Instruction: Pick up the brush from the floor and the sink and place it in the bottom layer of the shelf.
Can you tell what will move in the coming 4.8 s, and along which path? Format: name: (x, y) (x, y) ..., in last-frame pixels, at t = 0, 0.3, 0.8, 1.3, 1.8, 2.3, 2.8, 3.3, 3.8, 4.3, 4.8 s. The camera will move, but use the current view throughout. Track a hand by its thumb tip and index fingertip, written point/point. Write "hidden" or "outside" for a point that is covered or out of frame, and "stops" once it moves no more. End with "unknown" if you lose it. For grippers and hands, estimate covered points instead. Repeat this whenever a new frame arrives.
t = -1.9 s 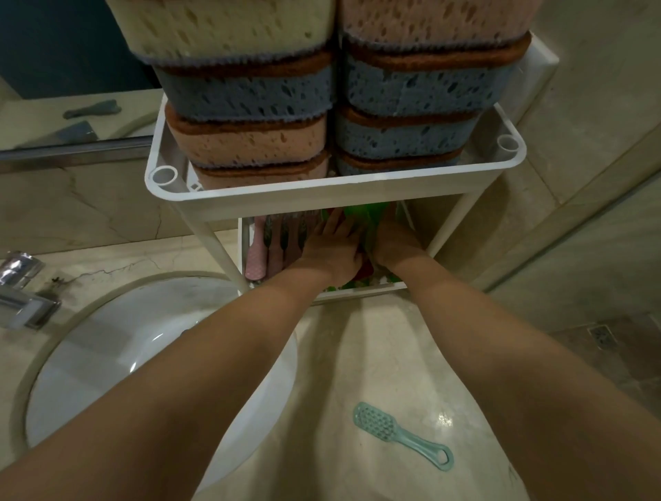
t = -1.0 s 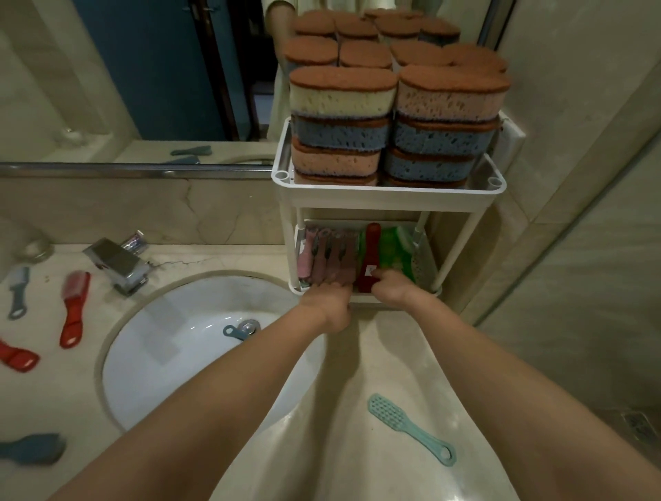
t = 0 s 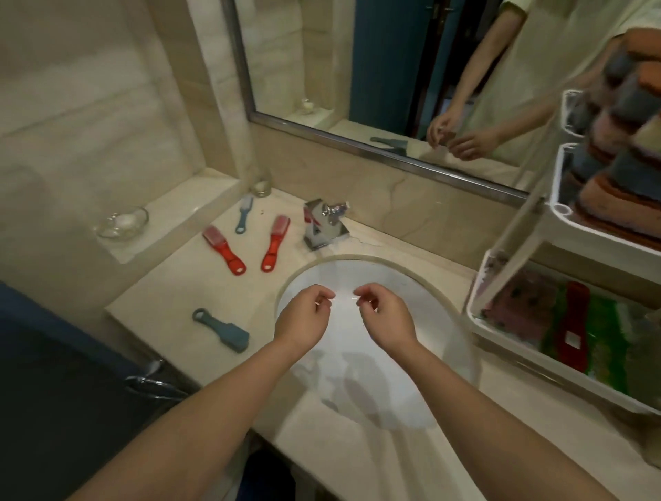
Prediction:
red scrub brush: (224, 250) (224, 250) (231, 259) (233, 274) (260, 217) (369, 269) (492, 348) (575, 339) (549, 347) (559, 343) (578, 334)
red scrub brush: (275, 243) (275, 243) (274, 240) (270, 243) (266, 223) (365, 292) (495, 388) (601, 366) (618, 334) (598, 355) hidden
left hand: (323, 300)/(334, 296) (259, 266)/(269, 262) (213, 247)/(229, 232) (209, 256)/(221, 245) (254, 229)/(249, 212) (367, 279)/(360, 286) (504, 368)/(492, 375) (608, 358)/(597, 364) (580, 323)/(570, 324) (580, 322)/(585, 322) (601, 320)/(595, 321)
right hand: (367, 301)/(354, 294) (301, 262)/(294, 255) (266, 246)/(280, 239) (269, 253)/(271, 251) (265, 224)/(259, 222) (372, 264)/(369, 273) (505, 362)/(493, 360) (610, 371)/(603, 365) (625, 349)/(611, 342) (615, 353)/(606, 343) (627, 331)/(616, 327)

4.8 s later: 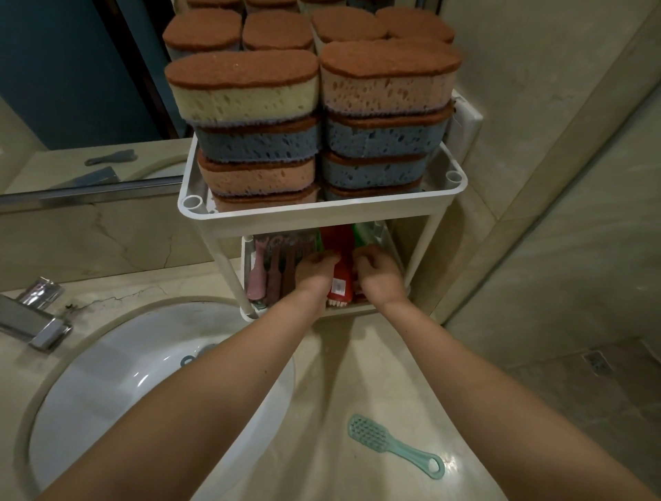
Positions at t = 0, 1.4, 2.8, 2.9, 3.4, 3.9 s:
mint green scrub brush: (396, 446) (396, 446) (254, 401) (230, 401) (174, 391) (173, 391)
blue scrub brush: (191, 361) (191, 361) (191, 361) (191, 361) (204, 365) (208, 370)
left hand: (338, 255)/(338, 256) (340, 304)/(353, 300) (239, 400)/(250, 399) (211, 405)/(225, 408) (155, 403)/(167, 400) (155, 400)/(168, 393)
right hand: (357, 253)/(349, 254) (371, 324)/(358, 304) (237, 384)/(253, 371) (214, 381)/(227, 377) (216, 373)/(223, 356) (226, 380)/(231, 368)

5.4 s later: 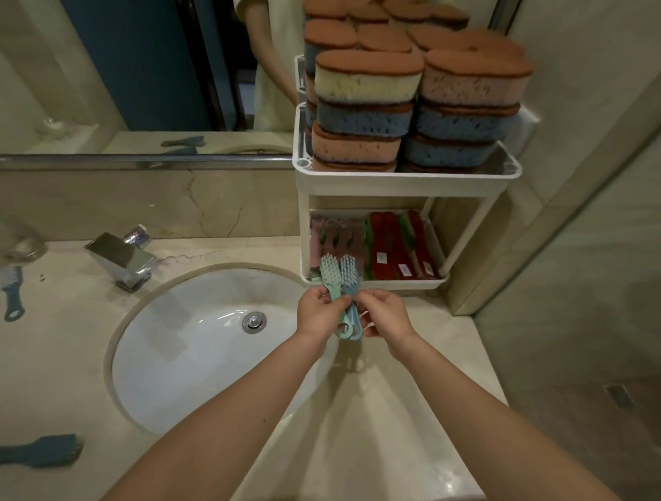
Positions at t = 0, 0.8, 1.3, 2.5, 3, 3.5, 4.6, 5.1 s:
mint green scrub brush: (336, 292) (329, 233) (319, 231) (317, 240) stops
blue scrub brush: (351, 294) (343, 247) (334, 237) stops
blue scrub brush: (29, 452) (29, 452) (29, 452) (29, 452) (37, 449) (14, 385) outside (6, 315)
left hand: (348, 299)/(342, 293) (335, 234)/(324, 224) (334, 244)/(321, 230) (98, 407)/(106, 380) (6, 459)/(30, 426) outside/(5, 389) outside outside/(5, 314)
right hand: (353, 295)/(350, 303) (346, 240)/(349, 251) (348, 243)/(347, 253) (145, 372)/(136, 378) (38, 481)/(59, 429) (3, 367)/(17, 377) (20, 290)/(26, 287) outside

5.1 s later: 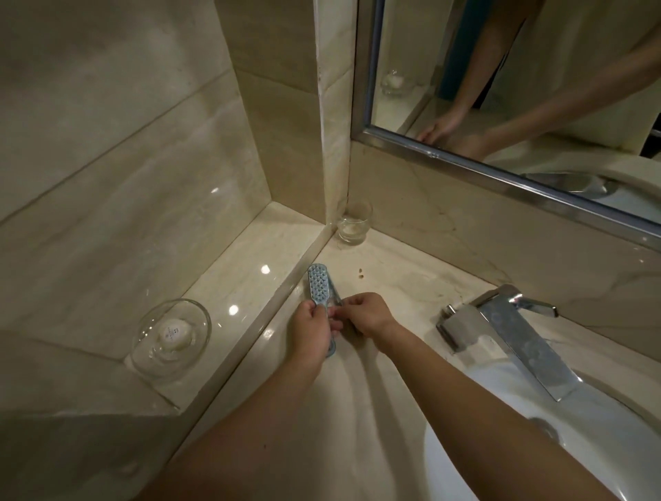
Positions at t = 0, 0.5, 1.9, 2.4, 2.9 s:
blue scrub brush: (322, 301) (366, 358) outside outside outside
blue scrub brush: (335, 294) (404, 364) outside outside outside
left hand: (319, 307)/(330, 307) (361, 358)/(370, 370) outside outside outside
right hand: (332, 315)/(340, 321) (407, 371)/(403, 395) outside outside outside

